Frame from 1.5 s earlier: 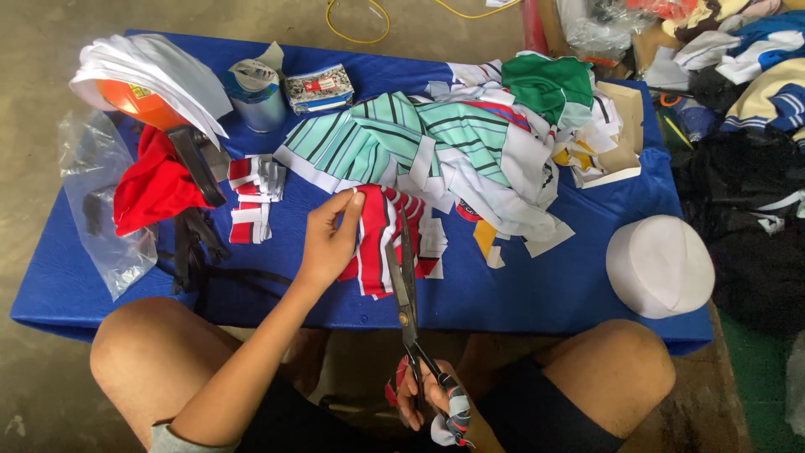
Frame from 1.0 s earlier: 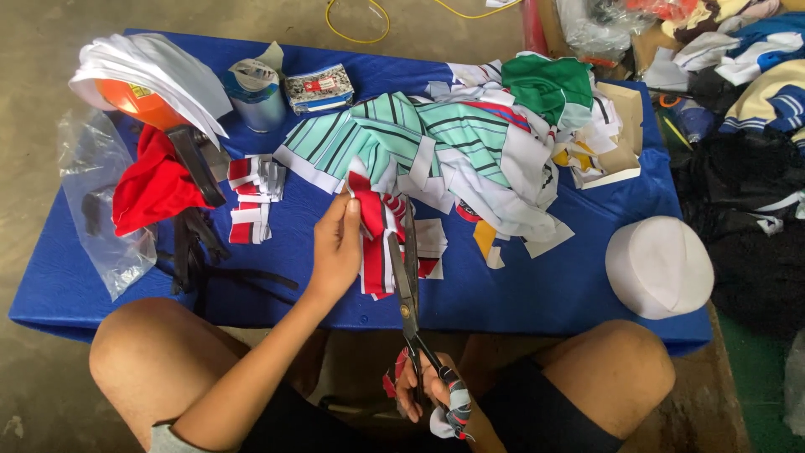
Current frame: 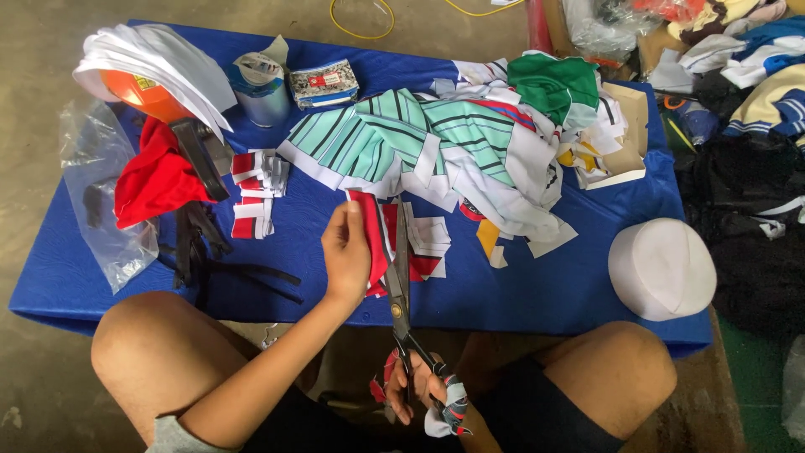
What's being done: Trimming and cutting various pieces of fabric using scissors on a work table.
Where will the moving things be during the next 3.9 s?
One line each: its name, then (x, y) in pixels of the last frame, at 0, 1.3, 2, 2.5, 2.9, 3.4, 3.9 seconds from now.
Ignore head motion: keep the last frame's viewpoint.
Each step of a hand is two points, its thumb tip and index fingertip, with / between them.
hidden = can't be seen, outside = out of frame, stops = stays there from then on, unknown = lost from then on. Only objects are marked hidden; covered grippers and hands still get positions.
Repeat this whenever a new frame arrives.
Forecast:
left hand: (351, 207)/(369, 214) (347, 205)/(354, 225) (341, 213)/(350, 221) (339, 211)/(350, 224) (338, 211)/(352, 212) stops
right hand: (439, 386)/(402, 385) (421, 368)/(399, 366) (430, 378)/(400, 369) (412, 378)/(406, 369) (403, 367)/(406, 367) (418, 374)/(407, 369) (400, 360)/(412, 383)

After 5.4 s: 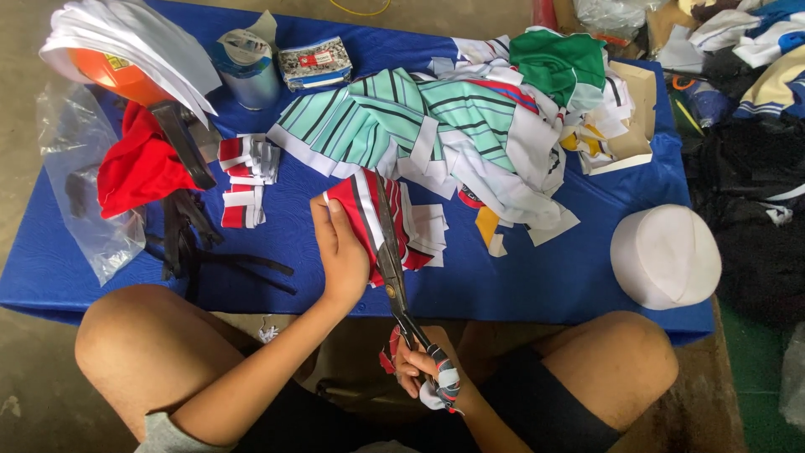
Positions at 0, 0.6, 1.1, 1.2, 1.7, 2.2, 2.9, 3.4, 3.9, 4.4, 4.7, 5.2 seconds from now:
left hand: (331, 205)/(348, 206) (333, 205)/(349, 203) (354, 195)/(361, 212) (365, 193)/(364, 216) (353, 201)/(355, 213) (356, 203)/(363, 209) (353, 201)/(364, 202) (354, 199)/(365, 198) (356, 201)/(369, 199) (354, 203)/(365, 196) stops
right hand: (403, 349)/(409, 365) (401, 348)/(403, 363) (398, 353)/(404, 361) (398, 355)/(404, 362) (427, 362)/(408, 362) (420, 352)/(409, 360) (427, 361)/(410, 359) (431, 358)/(412, 359) (425, 357)/(412, 359) (419, 354)/(415, 361) (433, 360)/(440, 367) (427, 362)/(412, 360)

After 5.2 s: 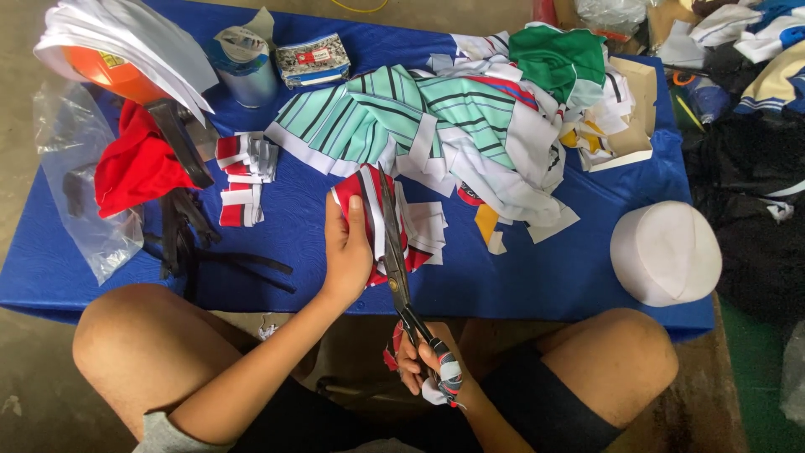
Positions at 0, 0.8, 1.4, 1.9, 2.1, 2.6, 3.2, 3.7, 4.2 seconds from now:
left hand: (353, 201)/(363, 190) (352, 199)/(364, 191) (353, 200)/(366, 190) (359, 191)/(361, 220) (354, 193)/(363, 222) (355, 194)/(375, 208) (352, 185)/(358, 197) (366, 199)/(366, 201) (355, 206)/(358, 196)
right hand: (426, 360)/(412, 357) (427, 351)/(414, 359) (437, 363)/(442, 367) (417, 345)/(431, 362) (425, 358)/(410, 360) (423, 346)/(413, 360) (428, 350)/(415, 360) (428, 357)/(415, 359) (407, 348)/(413, 359)

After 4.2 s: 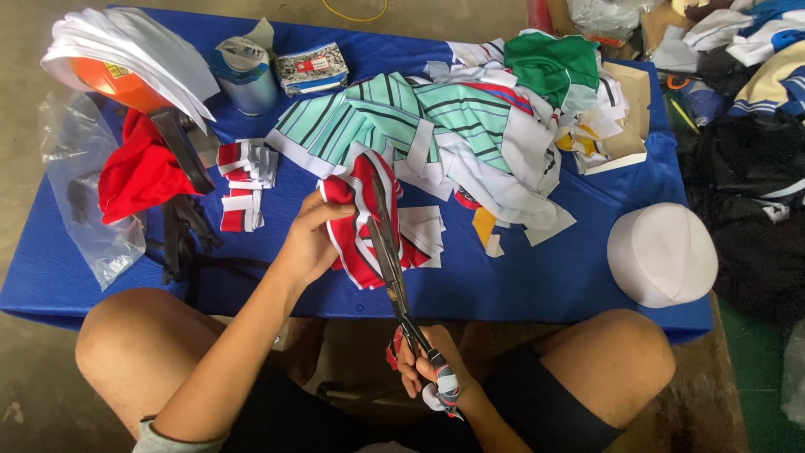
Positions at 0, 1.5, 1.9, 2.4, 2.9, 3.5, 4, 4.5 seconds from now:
large tailor's scissors: (395, 292) (400, 288) (404, 286) stops
red fabric with white and black stripes: (365, 219) (366, 223) (377, 228) (377, 228) (381, 226) (385, 222) stops
left hand: (354, 211)/(356, 200) (364, 201)/(371, 215) (377, 206)/(383, 222) (389, 214)/(390, 203) (390, 215)/(393, 205) (394, 223)/(394, 216) stops
right hand: (407, 351)/(413, 362) (426, 359)/(409, 360) (431, 356)/(413, 358) (424, 351)/(409, 354) (423, 348)/(406, 353) (427, 350)/(410, 353) (425, 343)/(411, 355) (420, 343)/(411, 354)

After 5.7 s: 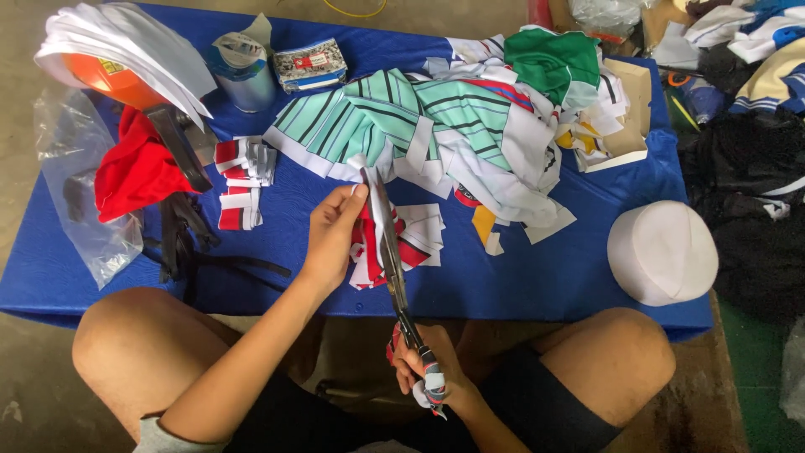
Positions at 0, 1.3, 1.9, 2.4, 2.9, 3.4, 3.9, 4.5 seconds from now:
left hand: (362, 191)/(370, 199) (341, 200)/(343, 199) (340, 206)/(346, 208) (334, 205)/(340, 201) stops
right hand: (394, 364)/(409, 361) (418, 358)/(405, 363) (418, 360)/(403, 363) (413, 357)/(405, 363) (412, 359)/(406, 363) (390, 356)/(410, 365) (404, 359)/(406, 364) (402, 355)/(407, 364)

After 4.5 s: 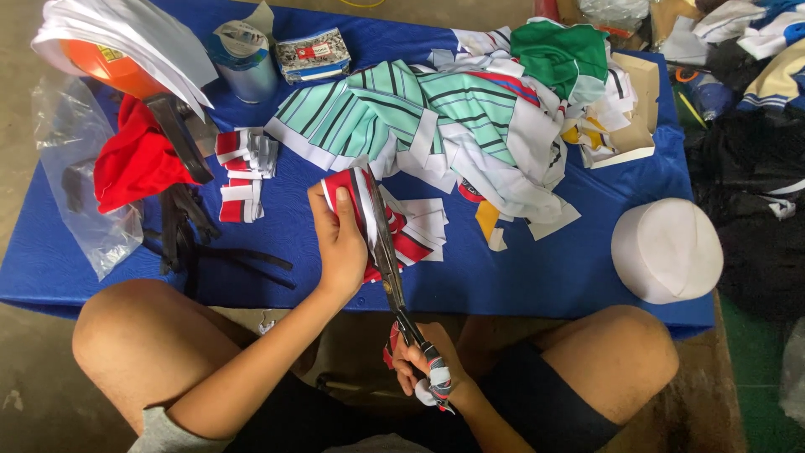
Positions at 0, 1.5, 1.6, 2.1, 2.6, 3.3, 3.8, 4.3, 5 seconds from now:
left hand: (339, 194)/(345, 192) (346, 183)/(352, 197) (354, 183)/(349, 198) (356, 198)/(357, 213) stops
right hand: (403, 351)/(408, 359) (396, 353)/(404, 359) (398, 356)/(413, 366) (413, 353)/(406, 358) (416, 351)/(409, 358) (406, 351)/(408, 358) (423, 354)/(411, 358) (414, 352)/(409, 357) (414, 351)/(413, 358)

